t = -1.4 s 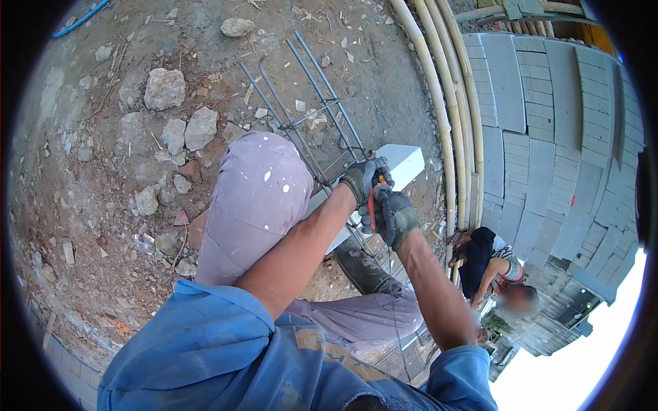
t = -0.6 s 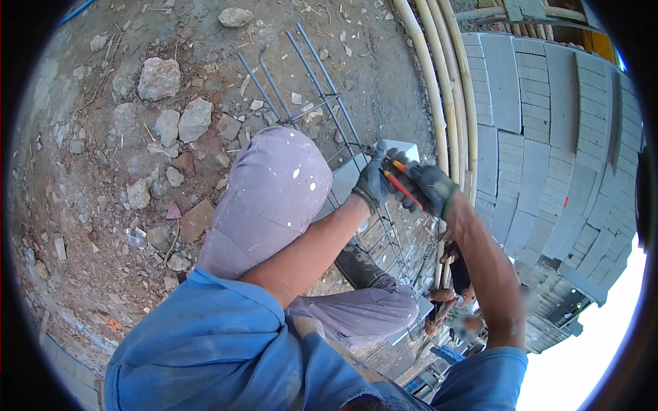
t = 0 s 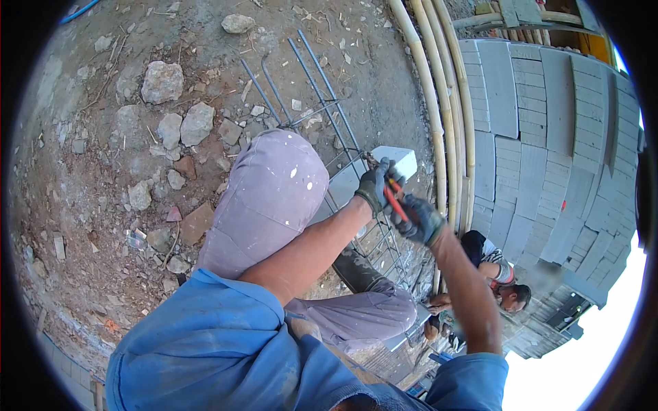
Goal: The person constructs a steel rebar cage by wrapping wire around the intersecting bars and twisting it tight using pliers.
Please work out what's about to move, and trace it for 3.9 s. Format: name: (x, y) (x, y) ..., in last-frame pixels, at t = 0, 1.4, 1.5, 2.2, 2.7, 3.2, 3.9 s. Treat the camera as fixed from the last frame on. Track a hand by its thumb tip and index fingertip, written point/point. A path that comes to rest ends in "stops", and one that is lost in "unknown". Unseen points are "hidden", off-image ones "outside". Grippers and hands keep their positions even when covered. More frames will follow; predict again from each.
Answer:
red-handled pliers: (392, 193) (345, 257) (352, 258) (337, 237) (362, 237) (395, 210) (375, 199)
left hand: (384, 155)/(392, 164) (383, 233)/(381, 224) (385, 235)/(384, 226) (369, 224)/(370, 218) (354, 216)/(360, 207) (324, 190)/(327, 191) (328, 185)/(330, 190)
right hand: (403, 193)/(391, 207) (368, 265)/(356, 256) (381, 264)/(369, 258) (311, 266)/(334, 249) (348, 248)/(352, 232) (387, 214)/(384, 211) (367, 201)/(358, 206)

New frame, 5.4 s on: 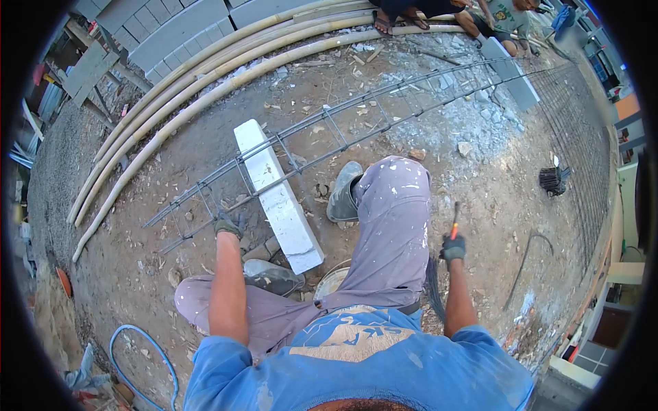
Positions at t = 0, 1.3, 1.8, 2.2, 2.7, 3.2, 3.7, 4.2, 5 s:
steel rebar cage: (334, 132) (361, 122) (354, 118) (357, 120) (352, 120) (341, 123) (328, 133) (327, 142) (336, 134)
left hand: (221, 206)/(231, 205) (204, 203)/(202, 187) (246, 198)/(242, 188) (250, 195)/(244, 189) (242, 204)/(237, 198) (223, 207)/(219, 200) (241, 197)/(238, 190) (251, 200)/(247, 196) (210, 130)/(209, 96)
right hand: (446, 235)/(447, 239) (401, 64)/(392, 70) (388, 102)/(391, 100) (381, 119)/(384, 118) (380, 119)/(383, 116) (359, 126)/(360, 122) (376, 113)/(379, 110) (385, 116)/(387, 114) (286, 96)/(275, 112)

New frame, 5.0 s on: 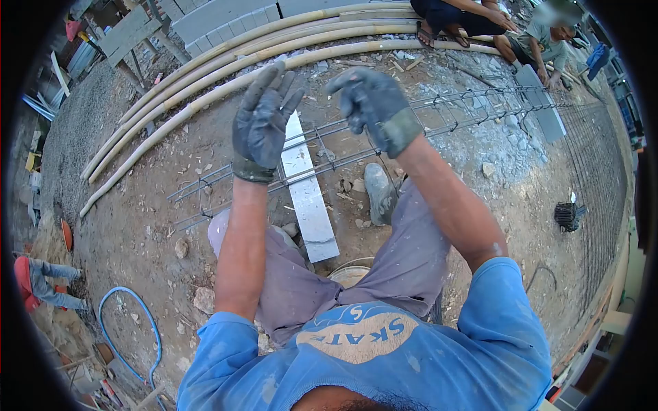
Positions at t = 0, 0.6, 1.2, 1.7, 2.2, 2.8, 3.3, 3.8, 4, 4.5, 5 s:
red-handled pliers: hidden hidden (420, 236) (411, 173) (398, 170) (414, 250) hidden hidden hidden hidden hidden
thin piece of tie wire: hidden hidden (212, 156) (217, 145) (219, 140) (305, 140) (281, 35) (33, 145) (64, 227) (320, 217) (353, 221)
left hand: (267, 97)/(270, 65) (226, 131)/(228, 115) (216, 147)/(222, 143) (233, 147)/(239, 142) (234, 148)/(240, 146) (297, 129)/(315, 135) outside unknown
right hand: (347, 80)/(333, 94) (427, 218)/(429, 217) (417, 252)/(422, 253) (418, 171)/(408, 180) (407, 165)/(398, 173) (412, 249)/(419, 253) (360, 110)/(341, 105) (591, 238)/(635, 178) (550, 250)/(570, 220) (412, 243)/(417, 227) (394, 247)/(394, 239)

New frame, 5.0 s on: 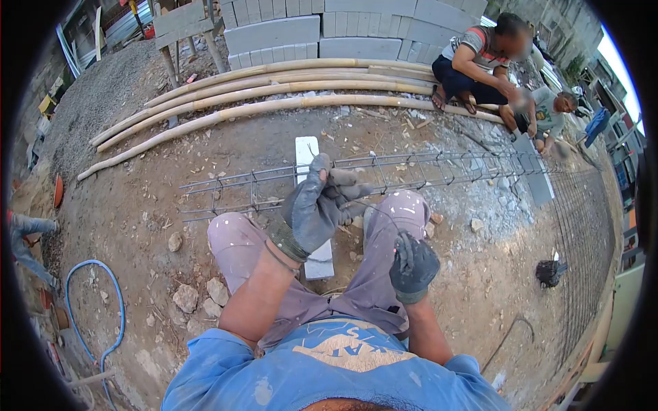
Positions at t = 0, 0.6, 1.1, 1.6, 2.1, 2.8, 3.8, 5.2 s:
steel rebar cage: (370, 175) (370, 175) (370, 175) (370, 175) (370, 175) (395, 167) (375, 179) (375, 179)
thin piece of tie wire: (378, 211) (362, 243) (402, 228) (378, 218) (383, 210) (386, 214) (389, 191) (389, 189)
left hand: (321, 172)/(349, 171) (348, 197)/(353, 198) (367, 156)/(366, 159) (354, 168)/(355, 172) (371, 180)/(368, 175) (386, 189)/(382, 191) (388, 188)/(380, 188) (389, 181)/(387, 187)
right hand: (401, 245)/(402, 237) (378, 275)/(374, 274) (413, 231)/(407, 236) (387, 219)/(382, 217) (394, 210)/(387, 210) (391, 210)/(386, 213) (395, 193)/(394, 191) (407, 193)/(411, 187)

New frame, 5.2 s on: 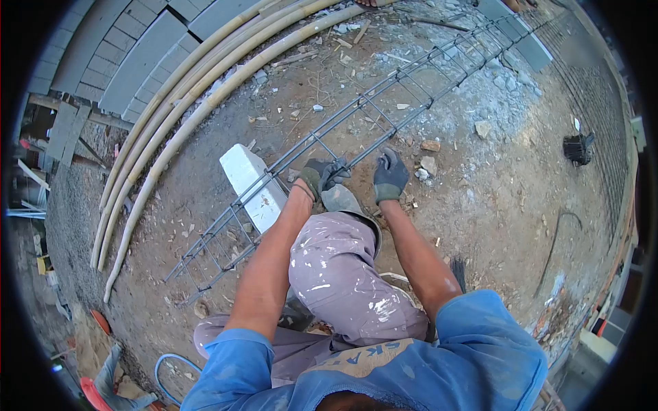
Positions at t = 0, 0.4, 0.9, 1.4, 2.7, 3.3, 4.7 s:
red-handled pliers: hidden (408, 258) (408, 258) (408, 258) (408, 258) hidden (404, 201)
thin piece of tie wire: (351, 170) (337, 165) (338, 171) (340, 176) (342, 173) (348, 174) (390, 252)
left hand: (343, 162)/(346, 167) (338, 165)/(345, 166) (340, 164)/(344, 169) (343, 160)/(345, 169) (342, 173)/(335, 172) (344, 166)/(335, 167) (237, 235)/(242, 225)
right hand: (377, 159)/(379, 148) (345, 153)/(343, 151) (344, 166)/(343, 157) (351, 184)/(349, 176) (348, 178)/(347, 174) (358, 175)/(360, 163) (410, 213)/(416, 205)

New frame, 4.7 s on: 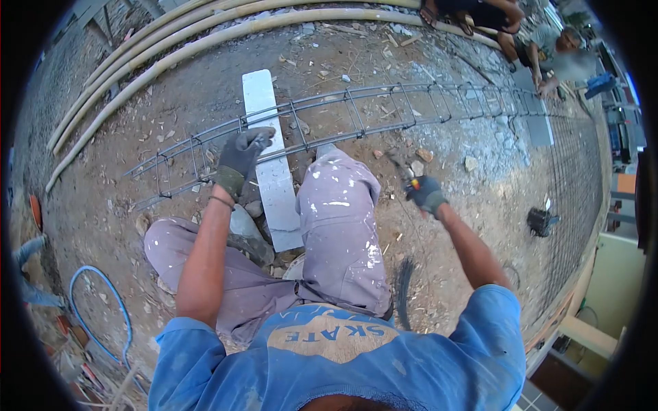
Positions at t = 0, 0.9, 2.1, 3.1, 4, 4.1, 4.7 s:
red-handled pliers: (408, 178) (379, 166) (387, 162) (373, 176) (383, 194) (381, 188) (388, 181)
left hand: (262, 135)/(269, 130) (258, 142)/(262, 137) (262, 140)/(265, 135) (275, 138)/(276, 131) (274, 143)/(278, 139) (279, 145)/(281, 141) (283, 148)/(285, 144)
right hand: (404, 192)/(410, 189) (375, 174)/(374, 181) (398, 164)/(407, 156) (380, 185)/(379, 188) (393, 172)/(373, 183) (396, 173)/(375, 182) (382, 185)/(382, 194)

